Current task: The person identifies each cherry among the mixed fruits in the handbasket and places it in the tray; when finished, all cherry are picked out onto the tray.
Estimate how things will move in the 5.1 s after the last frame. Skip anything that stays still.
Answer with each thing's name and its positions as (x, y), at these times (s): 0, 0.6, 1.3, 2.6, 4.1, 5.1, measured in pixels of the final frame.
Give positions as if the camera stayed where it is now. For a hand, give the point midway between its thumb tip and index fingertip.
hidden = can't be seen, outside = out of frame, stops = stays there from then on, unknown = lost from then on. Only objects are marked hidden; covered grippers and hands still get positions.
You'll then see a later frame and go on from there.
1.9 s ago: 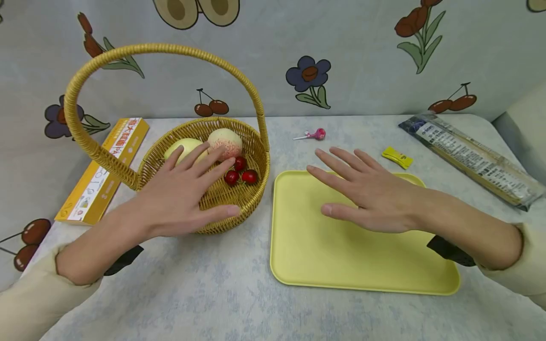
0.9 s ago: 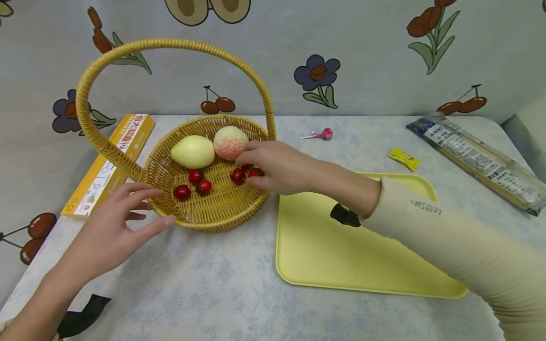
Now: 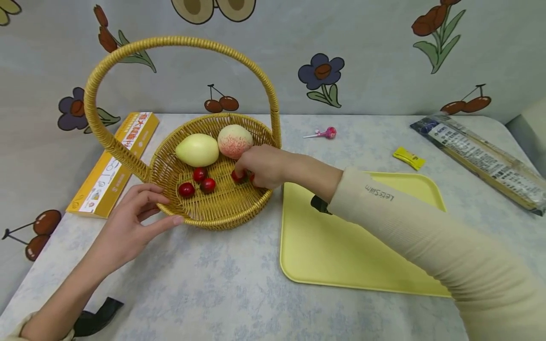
red cherry: hidden hidden (258, 171) (328, 205) stops
right hand: (250, 178) (247, 180) (251, 176) (323, 201) (244, 167) (244, 169)

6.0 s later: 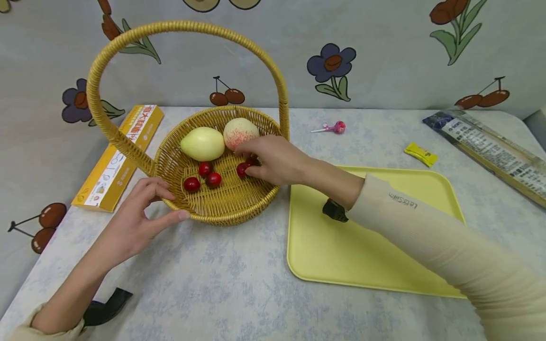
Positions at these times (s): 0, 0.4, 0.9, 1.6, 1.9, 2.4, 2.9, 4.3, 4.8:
red cherry: (253, 160) (265, 160) (332, 177) (354, 201) stops
right hand: (242, 164) (258, 157) (327, 178) (353, 207) (352, 208) (351, 195) (297, 174) (239, 178) (233, 175)

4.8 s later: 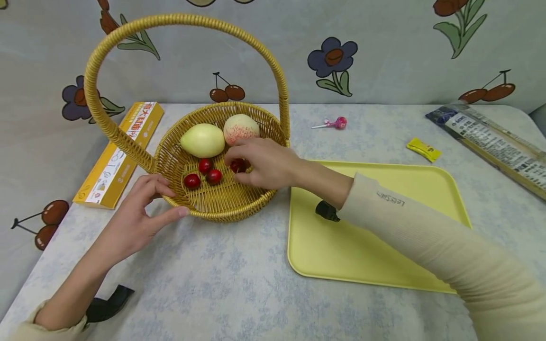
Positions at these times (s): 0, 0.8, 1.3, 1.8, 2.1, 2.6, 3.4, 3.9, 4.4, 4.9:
red cherry: (239, 166) (273, 156) (334, 168) (374, 188) (373, 196) stops
right hand: (233, 172) (270, 160) (332, 171) (371, 185) (373, 194) (376, 182) (251, 181) (209, 186) (216, 188) (213, 191)

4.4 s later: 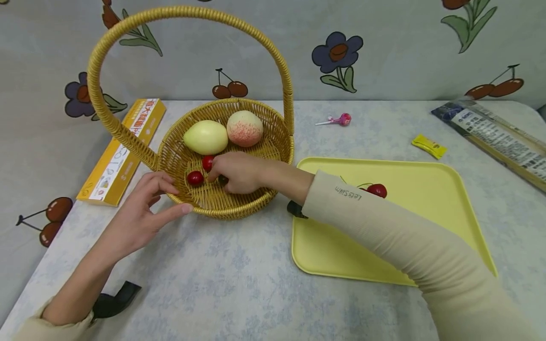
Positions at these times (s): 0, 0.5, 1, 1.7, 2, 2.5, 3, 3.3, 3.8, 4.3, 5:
red cherry: (221, 178) (220, 180) (220, 175) (295, 173) (350, 177) (402, 184) (396, 193) (400, 198) stops
right hand: (220, 185) (217, 188) (209, 185) (289, 182) (347, 187) (400, 194) (397, 194) (397, 195) (371, 187) (273, 170) (201, 176)

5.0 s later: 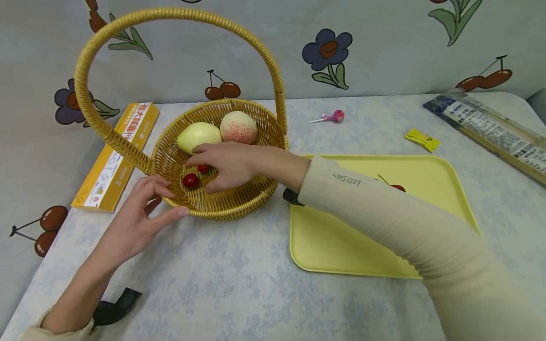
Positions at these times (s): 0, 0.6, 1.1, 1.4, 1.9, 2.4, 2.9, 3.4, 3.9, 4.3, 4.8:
red cherry: (204, 168) (211, 172) (217, 175) (216, 172) (244, 172) (313, 172) (357, 199) (356, 212) stops
right hand: (196, 178) (198, 186) (222, 181) (217, 181) (240, 182) (309, 182) (359, 209) (357, 220) (358, 220) (350, 211) (267, 175)

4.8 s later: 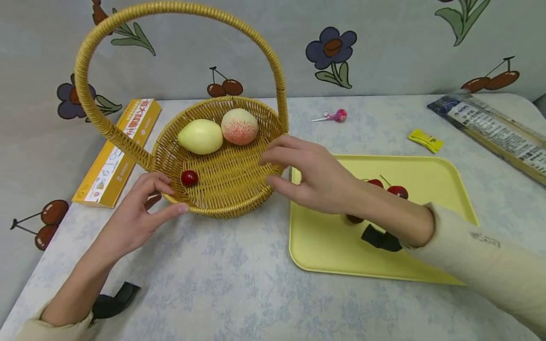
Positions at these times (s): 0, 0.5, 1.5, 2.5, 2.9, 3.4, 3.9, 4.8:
red cherry: (189, 178) (189, 178) (198, 178) (220, 162) (259, 166) (342, 187) (392, 205) (384, 212)
right hand: (267, 173) (197, 173) (198, 187) (216, 167) (255, 172) (341, 188) (391, 210) (388, 217)

